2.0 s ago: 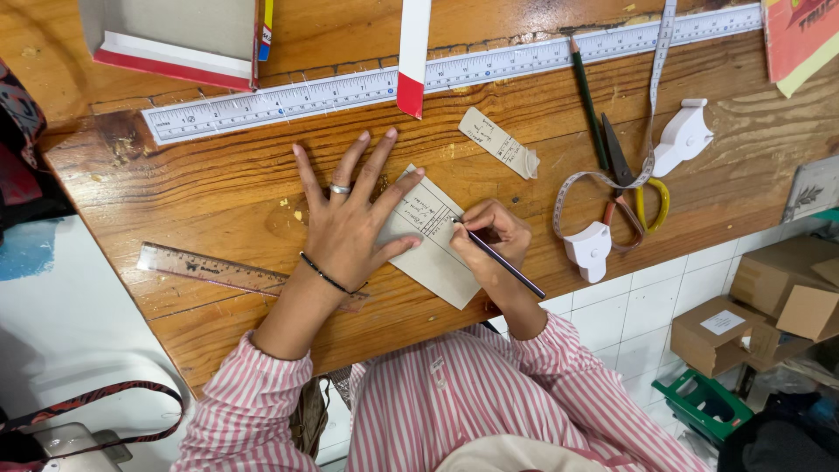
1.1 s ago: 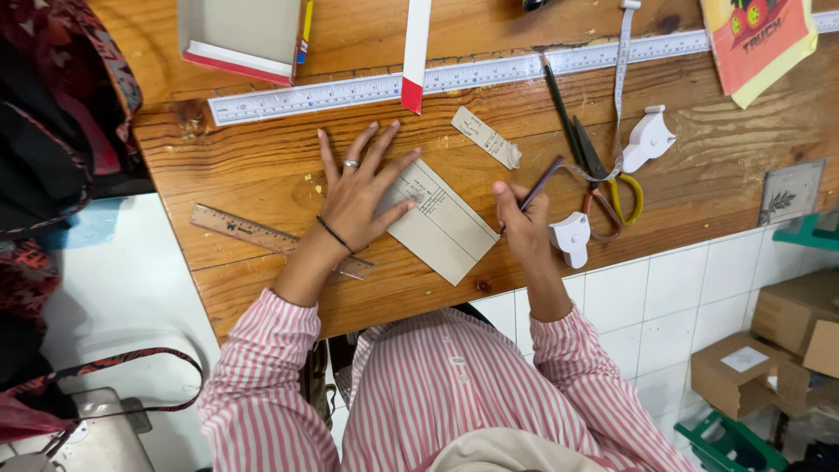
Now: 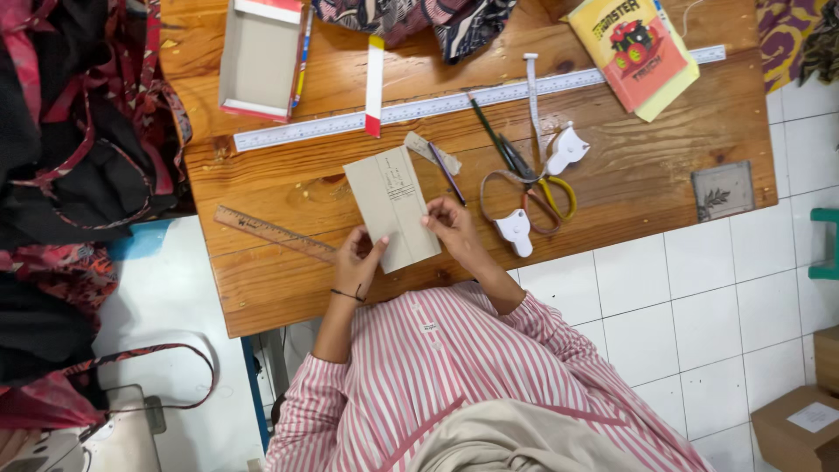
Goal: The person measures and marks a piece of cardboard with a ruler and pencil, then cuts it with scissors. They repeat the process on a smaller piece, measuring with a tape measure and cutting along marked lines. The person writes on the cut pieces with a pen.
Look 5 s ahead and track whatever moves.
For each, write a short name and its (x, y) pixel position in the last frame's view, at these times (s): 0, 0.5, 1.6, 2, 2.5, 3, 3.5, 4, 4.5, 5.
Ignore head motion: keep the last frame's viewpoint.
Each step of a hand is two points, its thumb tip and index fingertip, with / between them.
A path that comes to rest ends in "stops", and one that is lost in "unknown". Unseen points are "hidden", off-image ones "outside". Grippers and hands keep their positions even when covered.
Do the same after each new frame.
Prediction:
grey cardboard sheet with writing: (391, 208) (339, 167) (370, 157) (379, 182) (289, 203) (303, 193) (338, 162) (338, 162) (340, 158) (345, 158)
scissors with yellow and orange handles: (534, 187) (515, 172) (512, 190) (484, 167) (449, 164) (411, 219) (417, 217) (409, 213) (433, 200) (447, 214)
short clear plastic ruler: (282, 236) (282, 236) (282, 236) (282, 236) (282, 236) (282, 236) (244, 224) (249, 218) (337, 165) (343, 164)
left hand: (387, 237)/(379, 221) (354, 204)/(347, 195) (408, 186)/(400, 179) (395, 199)/(383, 184) (269, 232)/(257, 225) (295, 219)/(259, 215) (291, 220)/(232, 213) (264, 229)/(212, 211) (353, 176)/(333, 153) (358, 180)/(345, 168)
right hand: (419, 218)/(422, 212) (532, 208)/(541, 183) (489, 217)/(495, 199) (451, 188)/(469, 176) (438, 177)/(446, 169) (424, 234)/(427, 210) (426, 173)/(429, 150) (410, 232)/(413, 197) (432, 202)/(441, 178) (487, 140)/(490, 122)

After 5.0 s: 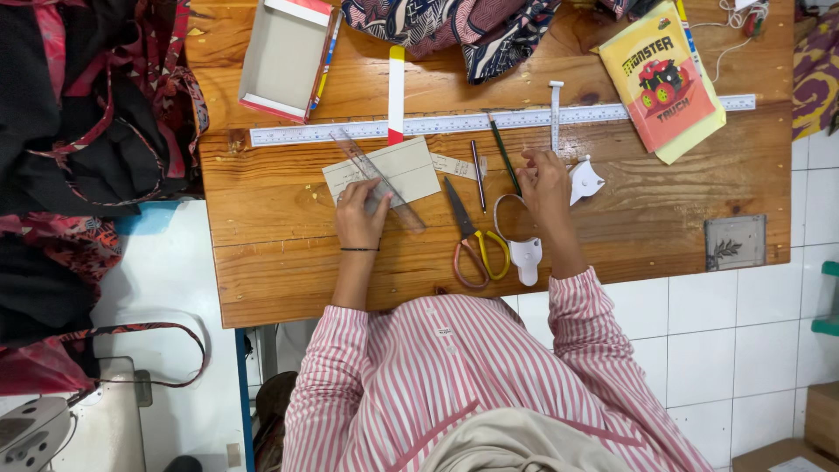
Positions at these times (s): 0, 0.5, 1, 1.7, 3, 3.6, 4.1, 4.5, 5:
short clear plastic ruler: (378, 180) (376, 183) (375, 171) (352, 134) stops
green pencil: (505, 155) (513, 146) (459, 186) (437, 197) stops
left hand: (390, 196)/(378, 182) (389, 203)/(371, 170) (398, 218)/(378, 171) stops
right hand: (520, 171)/(526, 154) (512, 142)/(504, 122) (462, 170)/(436, 179) (421, 180)/(416, 177) stops

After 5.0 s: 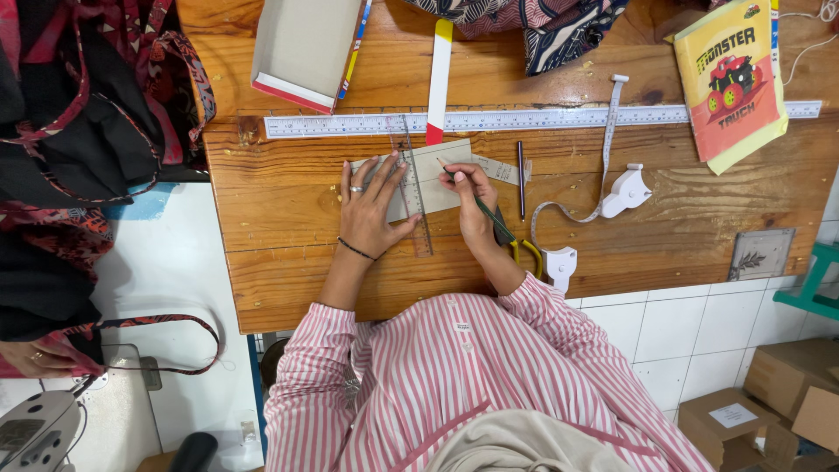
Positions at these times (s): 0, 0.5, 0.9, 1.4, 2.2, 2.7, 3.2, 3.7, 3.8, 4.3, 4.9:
grey cardboard sheet with writing: (414, 178) (414, 178) (414, 178) (414, 178) (414, 178) (414, 178) (414, 178) (414, 178) (416, 178) (391, 180) (391, 180)
scissors with yellow and orange handles: (510, 241) (510, 241) (510, 241) (510, 241) (510, 241) (510, 241) (510, 241) (510, 241) (510, 241) (508, 226) (508, 221)
short clear plastic ruler: (412, 184) (411, 183) (411, 183) (407, 183) (408, 181) (407, 181) (409, 181) (411, 180) (409, 185) (348, 200) (317, 208)
green pencil: (480, 203) (479, 204) (473, 202) (462, 195) (461, 194) (460, 197) (465, 213) (470, 205) (505, 204) (604, 169) (604, 169)
left hand: (420, 217)/(405, 164) (420, 216)/(405, 164) (418, 217)/(405, 165) (417, 217)/(404, 163) (418, 217)/(405, 163) (416, 215)/(404, 162) (416, 215)/(404, 162) (419, 214)/(404, 159) (416, 211)/(398, 159) (357, 208)/(306, 176) (337, 187)/(293, 154)
right hand: (457, 172)/(448, 168) (457, 171)/(448, 167) (445, 171)/(437, 166) (432, 169)/(434, 168) (430, 168)/(431, 168) (429, 171)/(430, 170) (433, 187)/(436, 187) (438, 186)/(440, 189) (471, 166)/(475, 164) (518, 242)/(529, 217) (520, 250)/(527, 213)

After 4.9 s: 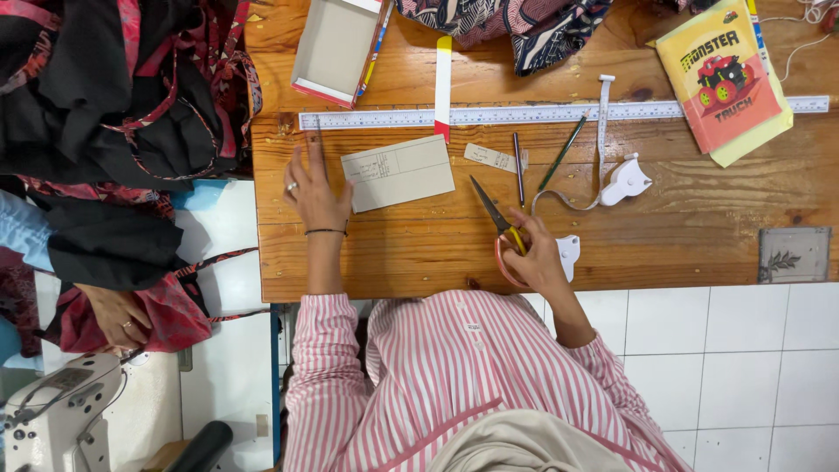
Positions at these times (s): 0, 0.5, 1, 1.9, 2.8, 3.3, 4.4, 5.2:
grey cardboard sheet with writing: (399, 173) (421, 137) (407, 119) (406, 132) (403, 138) (404, 138) (404, 146) (402, 156)
scissors with yellow and orange handles: (505, 231) (547, 232) (501, 277) (496, 291) stops
short clear plastic ruler: (316, 168) (291, 170) stops
left hand: (349, 183)/(313, 146) (402, 143)/(389, 139) (419, 175)/(405, 149) (422, 192)/(409, 166) (419, 196)/(407, 167) (422, 198)/(409, 169) (416, 195)/(413, 175) (412, 203)/(419, 206)
right hand: (507, 246)/(512, 211) (539, 234)/(529, 215) (484, 282)/(487, 249) (479, 281)/(478, 248) (476, 282)/(476, 251) (476, 281)/(475, 248) stops

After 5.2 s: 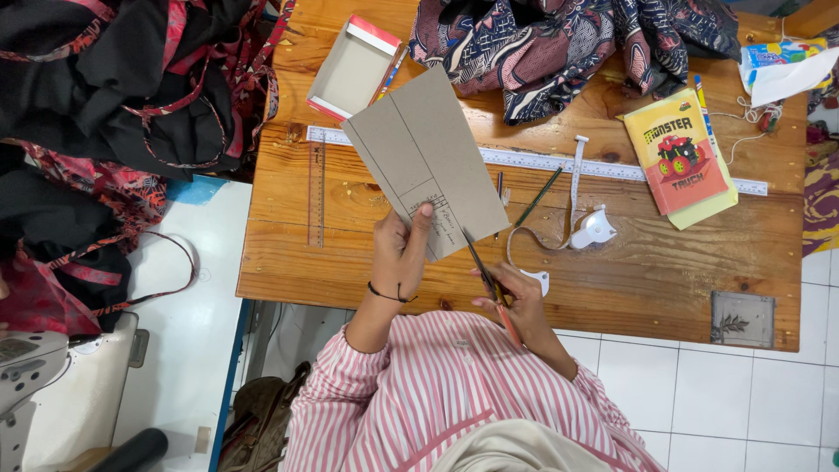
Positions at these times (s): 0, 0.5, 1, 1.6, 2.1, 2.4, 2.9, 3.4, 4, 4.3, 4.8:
grey cardboard sheet with writing: (426, 164) (427, 167) (426, 168) (431, 173) (431, 174) (430, 173) (433, 176) (435, 177) (437, 179) (438, 186) (440, 190)
left hand: (427, 207)/(430, 217) (429, 213)/(429, 225) (432, 215)/(427, 234) (435, 220)/(433, 231) (435, 223)/(433, 236) (434, 222)/(432, 236) (436, 223)/(433, 239) (438, 226)/(431, 248) (443, 225)/(436, 250) (434, 220)/(437, 223) (438, 223)/(439, 228)
right hand: (470, 304)/(473, 270) (469, 304)/(474, 269) (468, 306)/(475, 267) (469, 304)/(478, 265) (468, 305)/(477, 264) (468, 302)/(475, 262) (467, 300)/(476, 260) (468, 300)/(479, 263) (470, 298)/(483, 261) stops

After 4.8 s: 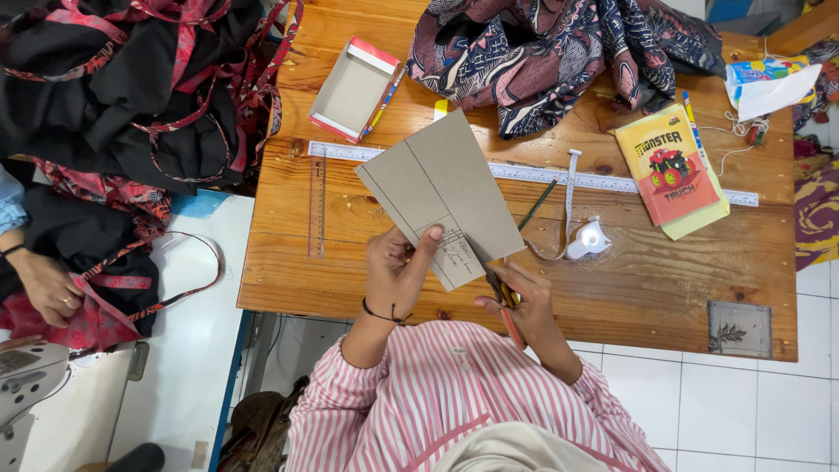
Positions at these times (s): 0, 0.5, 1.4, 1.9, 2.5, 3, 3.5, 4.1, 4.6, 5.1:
grey cardboard sheet with writing: (439, 198) (445, 204) (447, 208) (445, 211) (447, 214) (448, 214) (452, 217) (451, 220) (388, 180) (354, 174)
scissors with yellow and orange handles: (497, 286) (500, 283) (502, 282) (503, 282) (501, 284) (503, 284) (507, 284) (507, 286) (503, 282) (501, 313)
left hand: (437, 229)/(438, 235) (442, 235)/(444, 241) (444, 234)/(447, 243) (430, 222)/(428, 233) (433, 225)/(433, 230) (435, 225)/(433, 231) (437, 225)/(435, 233) (438, 228)/(436, 237) (371, 192)/(374, 202) (333, 185)/(343, 189)
right hand: (472, 304)/(487, 268) (474, 303)/(490, 268) (477, 299)/(493, 268) (478, 299)/(494, 269) (476, 300)/(492, 275) (476, 309)/(496, 269) (480, 307)/(530, 217) (482, 305)/(524, 224) (488, 301)/(501, 268) (490, 331)/(489, 323)

